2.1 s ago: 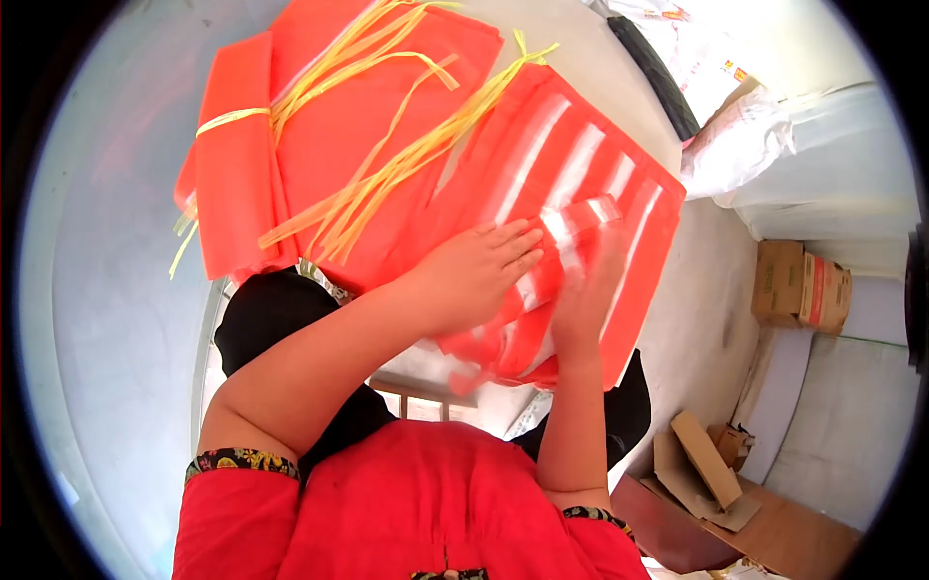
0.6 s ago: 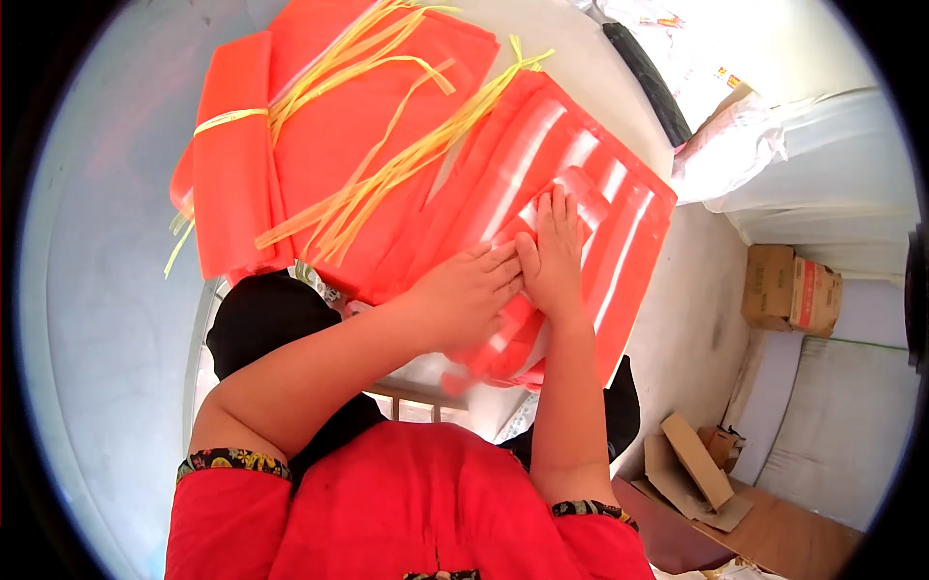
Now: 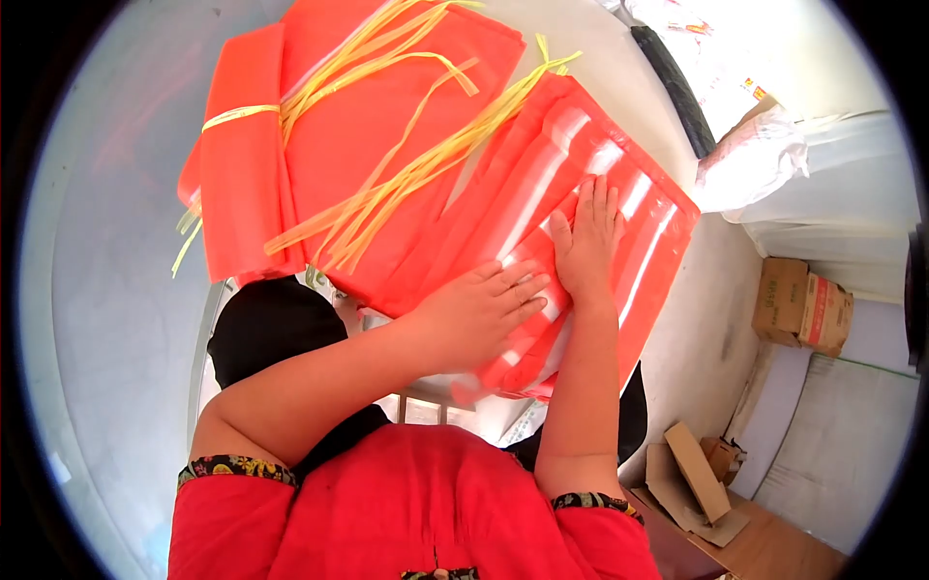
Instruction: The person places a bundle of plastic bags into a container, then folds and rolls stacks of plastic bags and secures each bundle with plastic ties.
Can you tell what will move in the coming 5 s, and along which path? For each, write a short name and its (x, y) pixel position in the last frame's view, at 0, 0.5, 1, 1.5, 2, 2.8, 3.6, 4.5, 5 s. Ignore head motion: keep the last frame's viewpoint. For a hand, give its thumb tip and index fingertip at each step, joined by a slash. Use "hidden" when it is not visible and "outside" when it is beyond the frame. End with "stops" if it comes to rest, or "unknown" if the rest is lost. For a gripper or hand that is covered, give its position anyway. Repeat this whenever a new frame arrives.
yellow plastic tie: (401, 142) (401, 142) (401, 142) (395, 145) (424, 160) (522, 194) (549, 251) (606, 248) (580, 247)
left hand: (504, 338)/(541, 295) (509, 349)/(542, 305) (512, 323)/(520, 307) (392, 172)/(385, 175) (394, 128)/(436, 133) (537, 235)/(544, 228) (540, 270)/(551, 266) (561, 288)/(581, 273) (556, 295)/(581, 283)
right hand: (555, 214)/(591, 181) (559, 284)/(598, 251) (534, 270)/(605, 230) (541, 266)/(608, 226) (572, 266)/(609, 238) (572, 273)/(610, 248) (588, 332)/(592, 302) (612, 261)/(604, 250) (576, 271)/(568, 267)

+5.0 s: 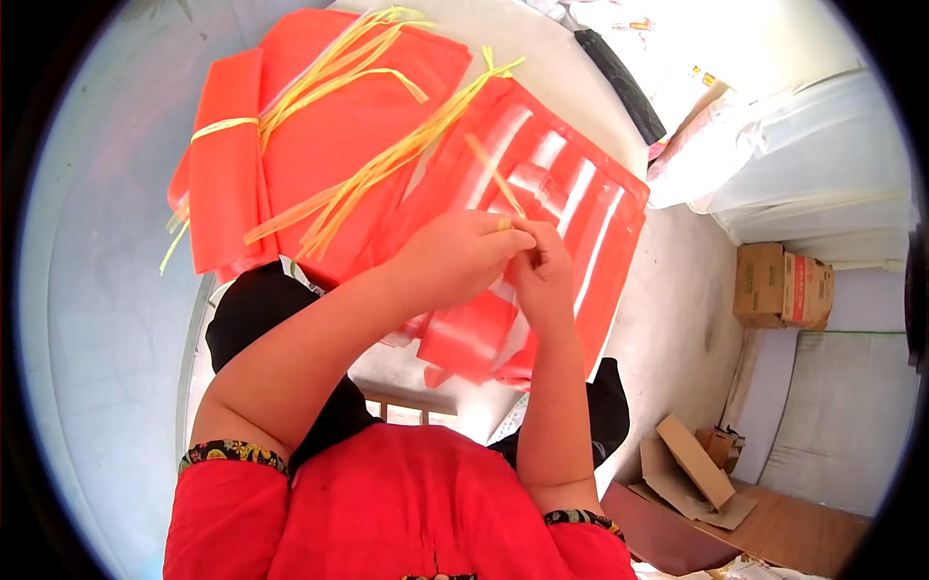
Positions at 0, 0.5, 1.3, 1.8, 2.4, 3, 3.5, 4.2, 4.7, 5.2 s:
yellow plastic tie: (520, 215) (516, 234) (522, 247) (523, 259) (517, 259) (517, 258) (505, 251) (513, 252) (514, 257) (507, 267)
left hand: (500, 258)/(523, 245) (504, 241)/(530, 207) (506, 241)/(496, 241) (512, 244)/(503, 242) (483, 239)/(453, 234) (482, 239)/(457, 239) (499, 243)/(466, 247) (497, 256)/(506, 243) (498, 257)/(491, 257) (492, 267)/(483, 266)
right hand: (520, 240)/(512, 236) (499, 246)/(495, 238) (522, 260)/(524, 239) (510, 263)/(507, 255) (540, 270)/(540, 255) (547, 246)/(526, 255) (506, 251)/(505, 259) (510, 252)/(509, 245) (504, 265)/(507, 248) (497, 272)/(499, 269)

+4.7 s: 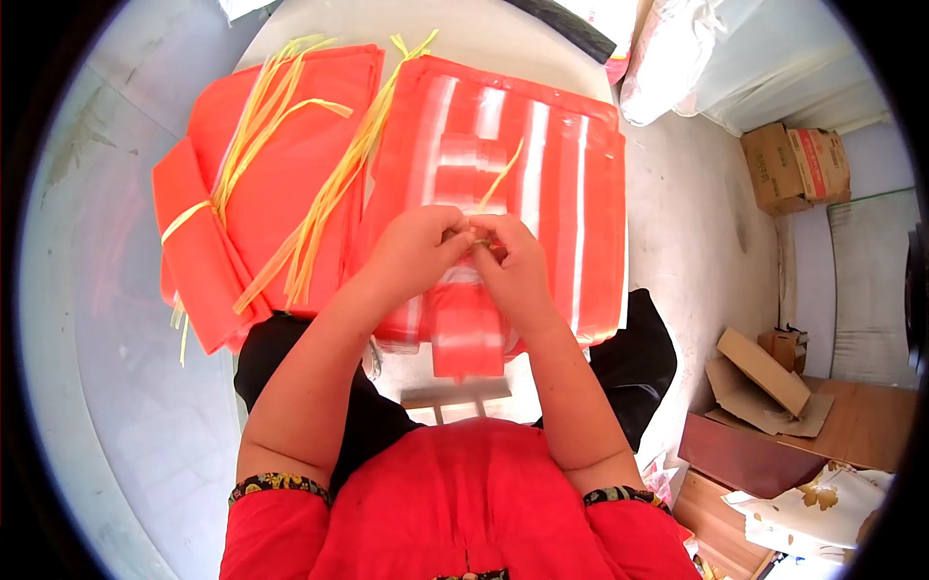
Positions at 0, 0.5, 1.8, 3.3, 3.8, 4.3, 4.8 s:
folded bundle of red and white striped plastic bags: (469, 258) (469, 258) (467, 259) (464, 231) (198, 212) (195, 246) (201, 243)
yellow plastic tie: (478, 232) (480, 241) (481, 244) (480, 199) (206, 177) (195, 217) (201, 222)
left hand: (467, 237)/(462, 239) (464, 249)/(457, 250) (442, 250)/(430, 247) (441, 251)/(420, 198) (165, 239)/(154, 216) (171, 262)/(143, 236) (177, 263)/(150, 250)
right hand: (477, 242)/(473, 224) (473, 251)/(475, 248) (504, 258)/(508, 227) (477, 232)/(504, 175) (423, 267)/(443, 191) (478, 242)/(494, 196) (486, 243)/(489, 208)

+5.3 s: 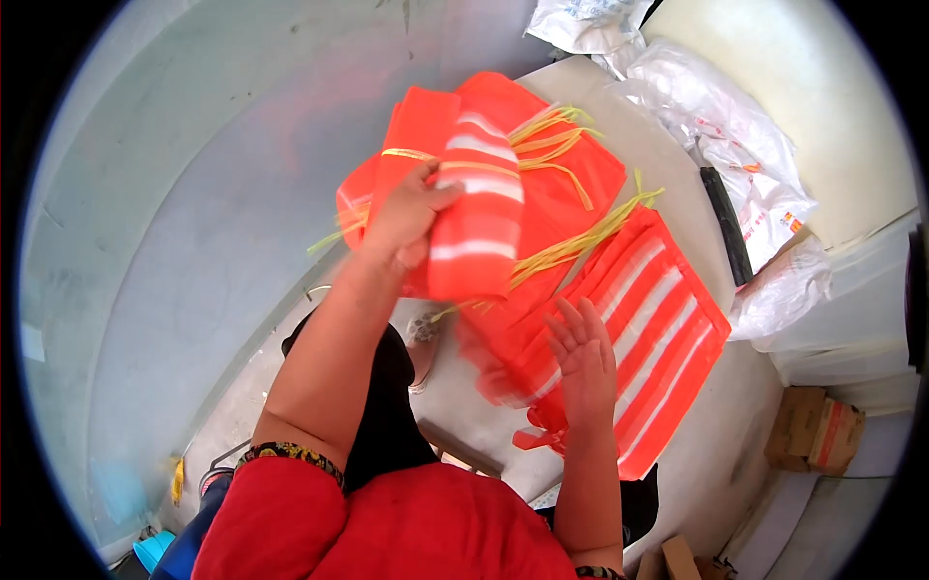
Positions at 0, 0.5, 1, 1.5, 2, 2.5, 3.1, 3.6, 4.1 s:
folded bundle of red and white striped plastic bags: (476, 203) (585, 306) (560, 328) (462, 186) (412, 183) stops
yellow plastic tie: (479, 167) (595, 275) (565, 325) (464, 187) (415, 168) (402, 170) stops
left hand: (460, 182)/(447, 162) (562, 231)/(581, 245) (560, 233)/(534, 217) (373, 117)/(375, 110) (374, 134)/(393, 144) (499, 209)/(485, 159) (605, 354)/(625, 315) (599, 347)/(624, 314) (598, 346)/(622, 313)
right hand: (588, 333)/(582, 299) (588, 339)/(602, 303) (559, 397)/(581, 346) (444, 275)/(477, 230) (410, 242)/(430, 204) (569, 319)/(590, 286) (637, 396)/(665, 379) (647, 398)/(669, 382) (651, 400)/(671, 383)

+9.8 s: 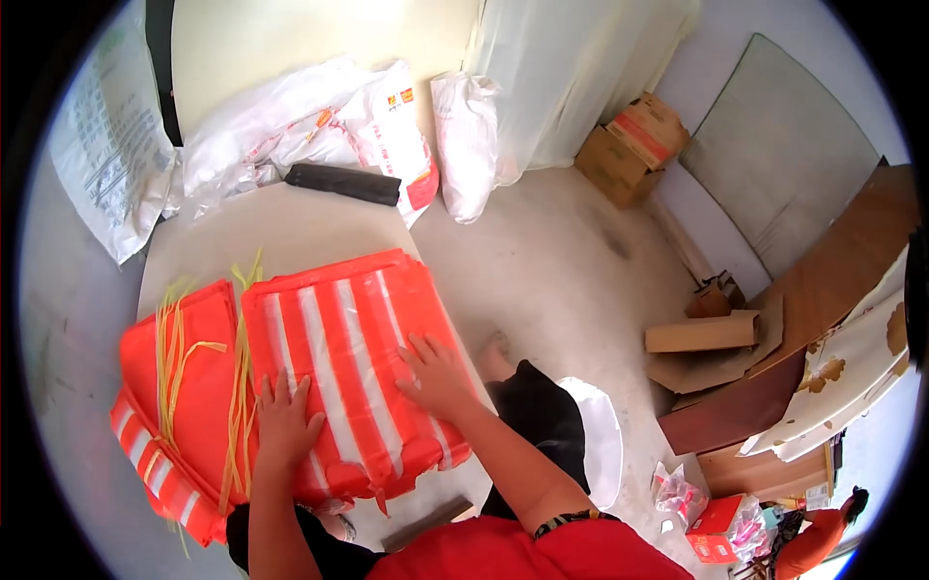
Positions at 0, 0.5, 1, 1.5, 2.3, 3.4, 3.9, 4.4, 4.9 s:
left hand: (321, 417)/(303, 380) (320, 418)/(301, 379) (316, 407)/(291, 370) (318, 413)/(295, 378) (305, 401)/(282, 366) (230, 497)/(209, 487) (234, 500)/(214, 485) (224, 495)/(208, 486) (226, 494)/(215, 488)
right hand: (401, 381)/(404, 347) (399, 381)/(403, 347) (495, 365)/(496, 338) (509, 382)/(508, 383) (509, 378)/(504, 381) (520, 378)/(516, 389) (562, 369)/(563, 362) (444, 526)/(433, 523) (444, 530)/(439, 528)

